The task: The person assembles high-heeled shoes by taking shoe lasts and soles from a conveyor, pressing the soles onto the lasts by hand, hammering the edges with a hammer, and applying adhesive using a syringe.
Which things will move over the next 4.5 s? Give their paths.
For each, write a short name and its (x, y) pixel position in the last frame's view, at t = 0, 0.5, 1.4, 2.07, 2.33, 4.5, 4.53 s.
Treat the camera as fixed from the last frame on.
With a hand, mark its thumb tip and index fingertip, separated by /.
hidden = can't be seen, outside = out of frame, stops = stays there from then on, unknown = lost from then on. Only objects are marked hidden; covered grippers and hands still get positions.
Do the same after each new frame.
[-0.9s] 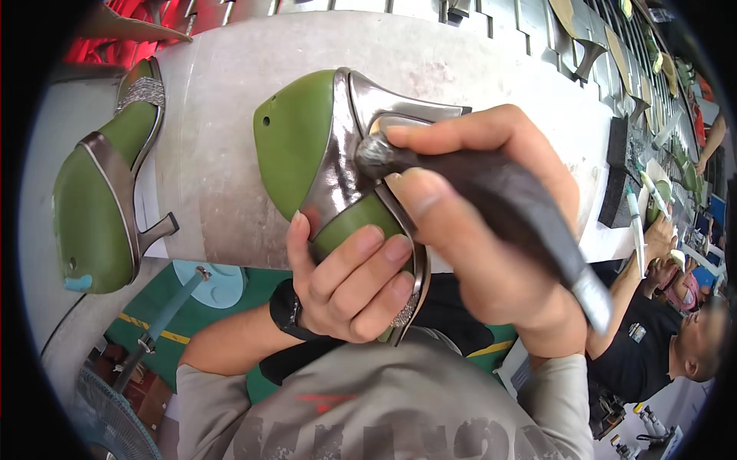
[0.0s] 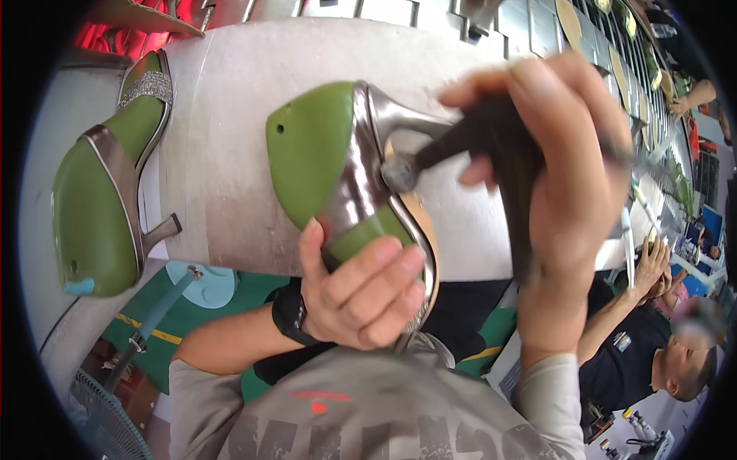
metallic high-heeled shoe on green last: (351, 195) (352, 201) (366, 185) outside outside outside outside
dark cobbler's hammer: (507, 138) (515, 345) (526, 340) (598, 257) stops
green last with glittery strap upper: hidden hidden hidden hidden hidden (451, 240) (419, 219)
tan sole with high heel: hidden hidden hidden hidden hidden (564, 295) (518, 309)
left hand: (407, 282)/(412, 287) (421, 277)/(419, 271) (418, 292)/(406, 254) (393, 225)/(400, 154) (407, 255)/(427, 220) (457, 226)/(518, 251) (432, 213)/(446, 192)
right hand: (536, 58)/(487, 87) (572, 358)/(545, 317) (524, 281)/(541, 281) (587, 29)/outside outside (621, 278)/(528, 257) (590, 262)/(493, 237)

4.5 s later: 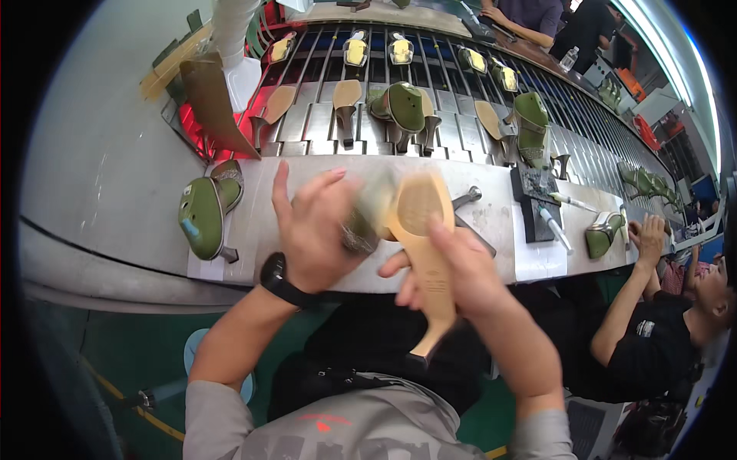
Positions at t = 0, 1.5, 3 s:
green last with glittery strap upper: (359, 213) (317, 185) (356, 268)
tan sole with high heel: (428, 253) (437, 220) (390, 302)
left hand: (371, 221)/(356, 188) (282, 142)/(318, 133) (385, 317)/(398, 228)
right hand: (438, 202)/(399, 221) (451, 265)/(456, 263) (401, 318)/(382, 328)

